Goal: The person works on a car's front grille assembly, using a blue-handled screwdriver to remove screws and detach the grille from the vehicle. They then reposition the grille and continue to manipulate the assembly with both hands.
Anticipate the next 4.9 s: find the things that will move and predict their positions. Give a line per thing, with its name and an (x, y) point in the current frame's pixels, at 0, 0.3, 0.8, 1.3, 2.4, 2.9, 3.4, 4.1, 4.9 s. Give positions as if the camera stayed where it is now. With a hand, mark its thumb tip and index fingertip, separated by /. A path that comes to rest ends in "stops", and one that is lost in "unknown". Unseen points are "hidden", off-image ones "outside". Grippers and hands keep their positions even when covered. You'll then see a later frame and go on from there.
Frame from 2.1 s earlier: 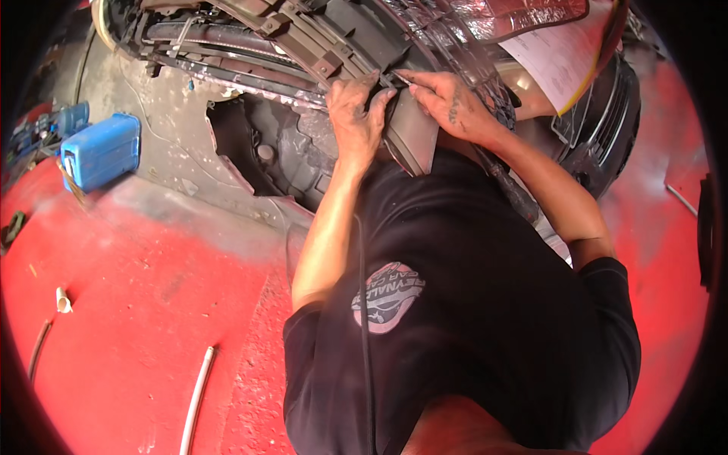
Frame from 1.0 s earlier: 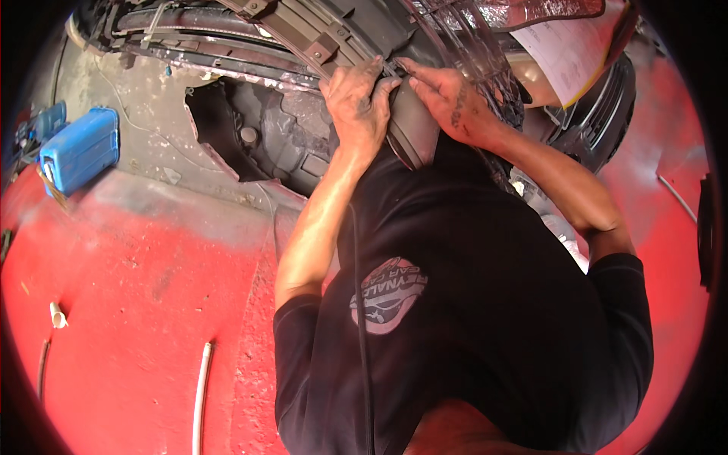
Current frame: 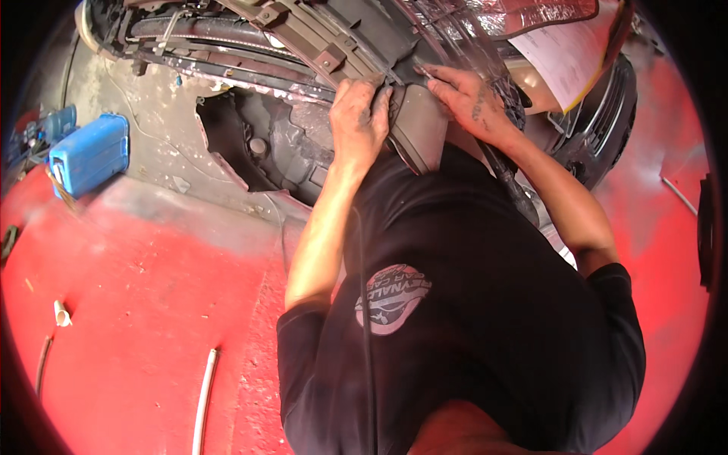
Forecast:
car front grille assembly: (358, 28) (357, 21) outside outside outside outside outside stops
blue-handled screwdriver: (489, 157) (490, 148) (466, 116) (424, 71) (416, 95) (415, 92) (417, 87) (413, 73) (408, 75)
left hand: (388, 93)/(381, 77) (366, 89)/(355, 72) (288, 44)/(294, 36) (306, 8)/(300, 4) (292, 10)/(297, 11) (294, 10)/(301, 10) (298, 11)/(299, 6) (293, 14)/(286, 12) (292, 17)/(289, 19)
right hand: (432, 84)/(423, 71) (430, 78)/(415, 69) (386, 38)/(371, 19) (336, 1)/outside (330, 9)/outside (329, 13)/outside (331, 9)/(320, 2) (326, 5)/outside (320, 0)/outside

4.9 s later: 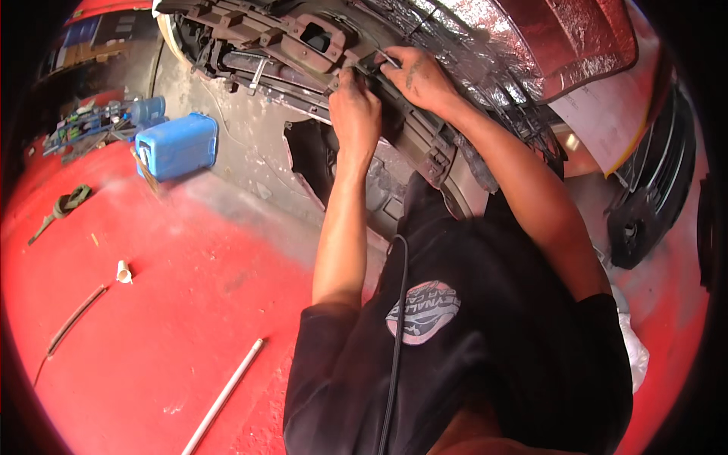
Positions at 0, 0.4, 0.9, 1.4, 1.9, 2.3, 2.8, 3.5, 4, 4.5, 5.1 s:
blue-handled screwdriver: (458, 139) (465, 148) (378, 71) (370, 73) (372, 73) (372, 75) (370, 76) (365, 71) (366, 72) (366, 73) (372, 72)
left hand: (360, 85)/(359, 85) (362, 80)/(355, 74) (355, 78)/(353, 72) (353, 85)/(353, 81) (356, 85)/(354, 80) (359, 83)/(358, 79) (360, 80)/(359, 77) (353, 86)/(349, 80) (356, 84)/(352, 80) stops
right hand: (383, 68)/(385, 59) (387, 61)/(389, 62) (384, 75)/(376, 67) (382, 78)/(372, 69) (384, 78)/(370, 67) (388, 85)/(370, 70) (383, 83)/(375, 70) (371, 73)/(362, 67) (374, 73)/(367, 71) (375, 72)/(368, 67) (382, 72)/(376, 69)

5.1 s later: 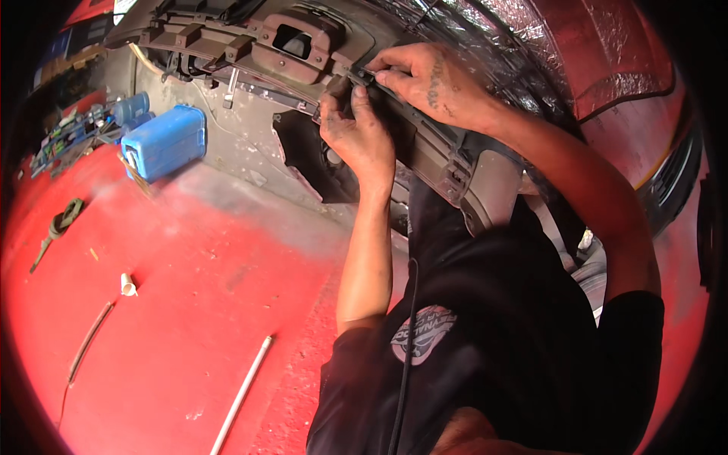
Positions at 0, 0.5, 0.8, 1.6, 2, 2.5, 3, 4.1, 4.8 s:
blue-handled screwdriver: (373, 74) (374, 76) (373, 80) (382, 82) (375, 86) (380, 75) (516, 154) (374, 68) (373, 73)
right hand: (386, 77)/(378, 69) (389, 83)/(379, 70) (392, 88)/(388, 79) (387, 89)/(375, 74) (396, 93)/(382, 82) (385, 76)/(379, 65) (389, 70)/(379, 56) (384, 74)/(369, 60) (382, 77)/(366, 63)

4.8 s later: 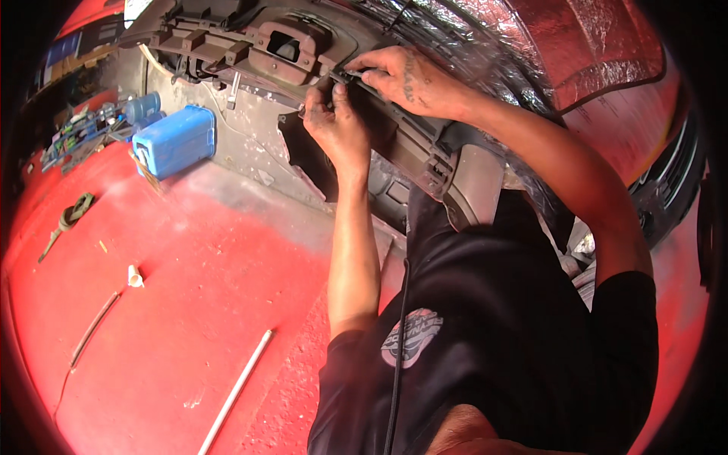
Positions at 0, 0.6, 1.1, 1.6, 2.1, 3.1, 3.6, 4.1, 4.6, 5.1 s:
blue-handled screwdriver: (357, 73) (359, 71) (358, 71) (482, 148) (364, 74) (368, 67) (481, 147) (370, 68) (370, 64) (365, 68)
left hand: (339, 85)/(335, 77) (338, 85)/(342, 81) (342, 88)/(340, 79) (343, 83)/(337, 73) (341, 83)/(337, 75) (346, 77)/(342, 68) (344, 77)/(341, 68) (346, 75)/(343, 67) stops
right hand: (364, 76)/(352, 64) (364, 77)/(353, 62) (367, 73)/(355, 68) (370, 78)/(360, 70) (370, 75)/(359, 65) (375, 70)/(366, 62) (372, 74)/(365, 61) (372, 71)/(360, 59) (374, 70)/(366, 60) (374, 73)/(360, 59)

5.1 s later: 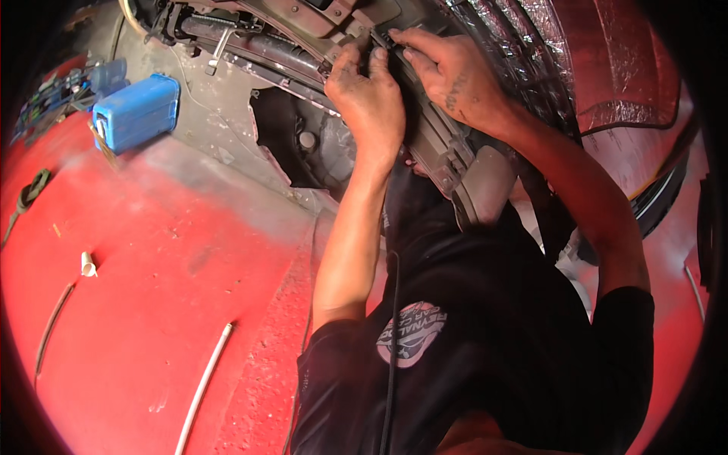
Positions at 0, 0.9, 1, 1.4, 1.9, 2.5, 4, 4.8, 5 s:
car front grille assembly: (396, 16) (417, 1) (423, 15) (446, 17) (453, 12) (456, 17) (439, 8) outside outside
blue-handled screwdriver: (400, 45) (522, 121) (521, 96) (525, 40) outside outside (517, 137) outside outside
left hand: (382, 49)/(378, 38) (382, 46)/(379, 38) (378, 47)/(373, 52) (388, 43)/(378, 38) (394, 36)/(386, 33) (393, 39)/(387, 44) (358, 22)/(355, 37) outside outside
right hand: (411, 53)/(397, 35) (420, 34)/(409, 29) outside (491, 40)/(425, 11) (418, 25)/(438, 19) (431, 10)/(449, 4) (513, 149)/(520, 114) outside outside

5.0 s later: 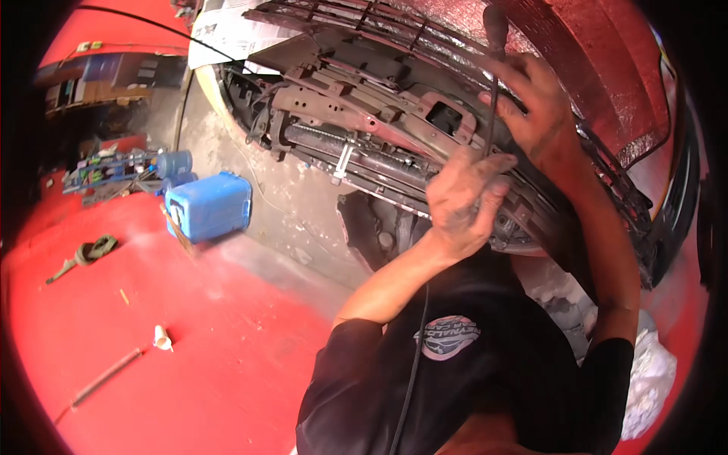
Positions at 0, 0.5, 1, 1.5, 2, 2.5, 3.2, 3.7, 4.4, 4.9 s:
car front grille assembly: (455, 91) (455, 91) (467, 108) (468, 105) (465, 104) (463, 102) (466, 98) (465, 102) (468, 99) (459, 90)
blue-handled screwdriver: (494, 91) (420, 98) (403, 47) (404, 82) (404, 83) (402, 88) (402, 89) (405, 85) (405, 82) (385, 67)
left hand: (499, 173)/(505, 161) (387, 96)/(396, 110) (392, 99)/(382, 96) (395, 95)/(385, 98) (399, 96)/(387, 99) (401, 97)/(383, 103) (386, 104)/(385, 108) (389, 94)/(387, 98) (391, 93)/(388, 96) (381, 91)/(385, 93)
right hand: (495, 102)/(483, 67) (431, 110)/(414, 88) (425, 58)/(394, 32) (414, 88)/(397, 75) (412, 89)/(397, 76) (415, 93)/(397, 83) (414, 98)/(401, 85) (410, 92)/(403, 87) (405, 90)/(401, 86) (381, 81)/(379, 79)

